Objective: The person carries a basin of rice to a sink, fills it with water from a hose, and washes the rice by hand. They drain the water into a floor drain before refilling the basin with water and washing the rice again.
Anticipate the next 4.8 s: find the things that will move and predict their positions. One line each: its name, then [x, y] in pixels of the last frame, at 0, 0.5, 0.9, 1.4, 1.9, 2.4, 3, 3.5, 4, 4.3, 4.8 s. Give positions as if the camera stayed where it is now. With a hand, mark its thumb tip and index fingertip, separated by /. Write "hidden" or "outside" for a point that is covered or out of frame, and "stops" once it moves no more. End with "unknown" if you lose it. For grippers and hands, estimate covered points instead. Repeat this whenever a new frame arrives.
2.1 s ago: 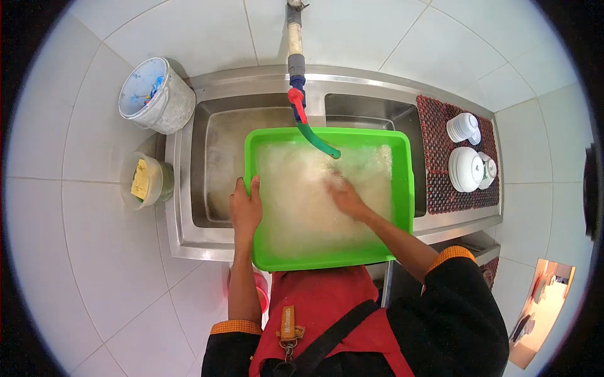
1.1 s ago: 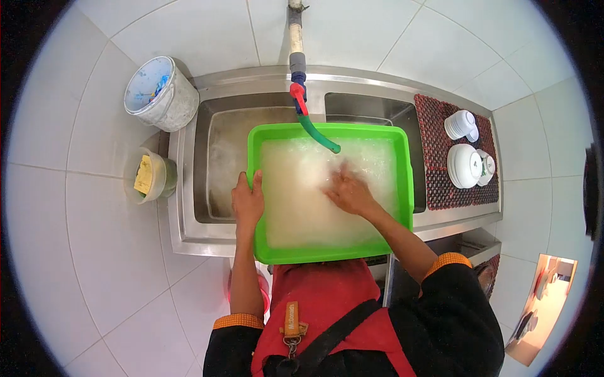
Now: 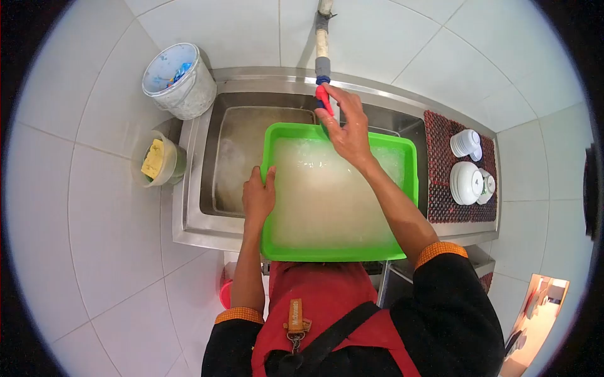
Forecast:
red tap handle: [324, 97] [342, 92] stops
left hand: [273, 168]/[264, 175] [274, 169]/[261, 173] [293, 170]/[287, 151] [305, 158]/[299, 154] [323, 165]/[325, 167] [281, 218]/[279, 211] [317, 194]/[315, 183] [320, 192]/[304, 169] [323, 157]/[309, 154] [323, 175]/[315, 168] [285, 228]/[286, 220]
right hand: [317, 113]/[327, 86] [370, 106]/[359, 105] [380, 162]/[386, 153] [357, 172]/[366, 166] [327, 198]/[342, 177] [343, 241]/[326, 220] [325, 201]/[320, 186] [360, 203]/[361, 183] [340, 159]/[333, 154] [331, 183]/[328, 178] [374, 231]/[367, 210]

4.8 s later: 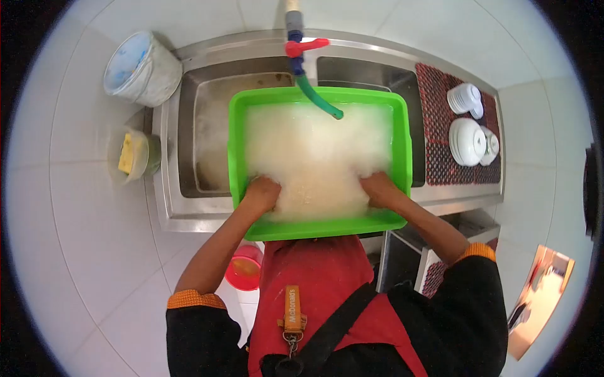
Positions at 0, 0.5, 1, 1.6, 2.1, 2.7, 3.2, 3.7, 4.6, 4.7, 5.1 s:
left hand: [271, 201]/[271, 193] [321, 178]/[325, 160] [284, 140]/[280, 122] [300, 130]/[308, 127] [289, 133]/[298, 134] [259, 120]/[258, 116] [291, 120]/[301, 125] [303, 131]/[318, 136] [289, 168]/[294, 172] [291, 164]/[303, 163] [293, 154]/[310, 154]
right hand: [367, 197]/[357, 175] [294, 166]/[292, 152] [360, 158]/[363, 140] [306, 132]/[310, 122] [290, 149]/[296, 140] [359, 118]/[371, 119] [330, 127]/[320, 130] [319, 139]/[313, 132] [345, 175]/[336, 177] [327, 166]/[321, 171] [296, 154]/[302, 143]

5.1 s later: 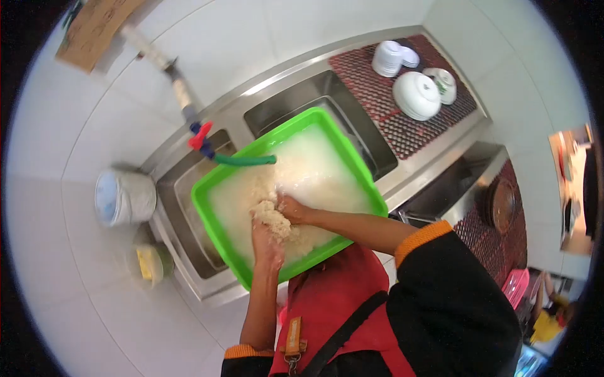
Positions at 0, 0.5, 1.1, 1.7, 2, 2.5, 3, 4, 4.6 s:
left hand: [252, 212]/[269, 203] [248, 182]/[242, 180] [291, 165]/[290, 166] [258, 199]/[251, 197] [269, 217]/[253, 208] [265, 193]/[264, 199] [257, 193]/[259, 198] [273, 231]/[267, 234] [273, 198]/[280, 200]
right hand: [268, 205]/[270, 192] [319, 203]/[323, 189] [295, 251]/[295, 237] [309, 201]/[309, 197] [324, 209]/[329, 205] [302, 237]/[308, 225] [289, 227]/[281, 219] [308, 202]/[335, 183] [273, 197]/[276, 203]

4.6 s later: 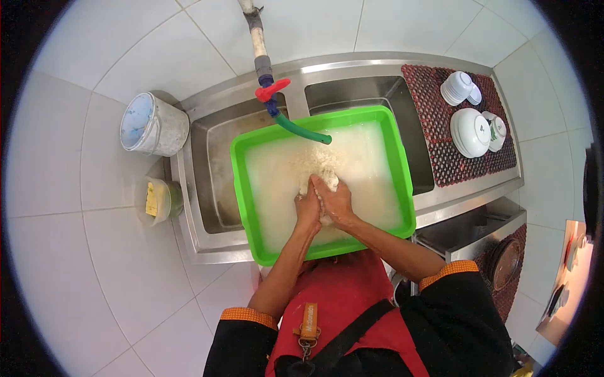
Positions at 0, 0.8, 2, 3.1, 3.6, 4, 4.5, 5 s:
green plastic basin of rice: [322, 184] [322, 184] [322, 184] [325, 184] [329, 200] [329, 209] [332, 214] [338, 219]
left hand: [313, 177]/[316, 181] [304, 175]/[299, 168] [326, 176]/[305, 152] [242, 184]/[250, 192] [238, 192]/[249, 207] [238, 203]/[247, 220] [252, 187]/[235, 180] [308, 116]/[309, 124]
right hand: [317, 177]/[314, 183] [338, 186]/[337, 172] [334, 182]/[344, 150] [400, 155]/[397, 158] [405, 169]/[396, 179] [406, 184]/[398, 196] [408, 191]/[397, 193] [408, 191]/[395, 202]

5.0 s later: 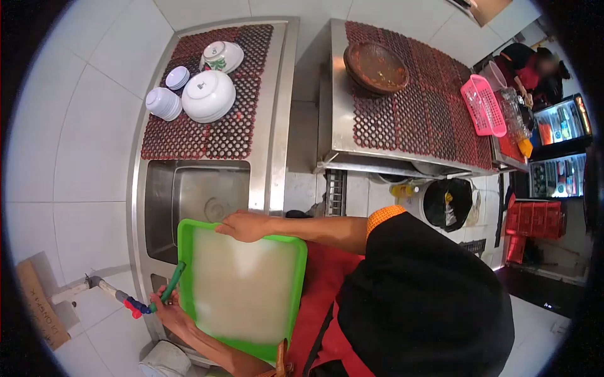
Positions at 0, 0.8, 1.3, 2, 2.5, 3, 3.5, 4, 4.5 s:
green plastic basin of rice: [241, 287] [239, 287] [240, 287] [239, 287] [231, 282] [246, 289] [316, 264] [400, 233] [392, 232]
left hand: [152, 296]/[159, 292] [176, 277]/[180, 277] [175, 268]/[183, 272] [178, 277]/[188, 279] [180, 291]/[181, 294] [190, 287]/[197, 295] [245, 277]/[253, 289] [354, 235]/[348, 247] [367, 226]/[362, 239]
right hand: [218, 229]/[234, 234] [218, 232]/[231, 233] [221, 235]/[232, 236] [230, 242]/[236, 230] [296, 245]/[310, 233] [293, 287]/[291, 280] [371, 246]/[365, 244] [443, 218]/[434, 223] [431, 229]/[423, 235]

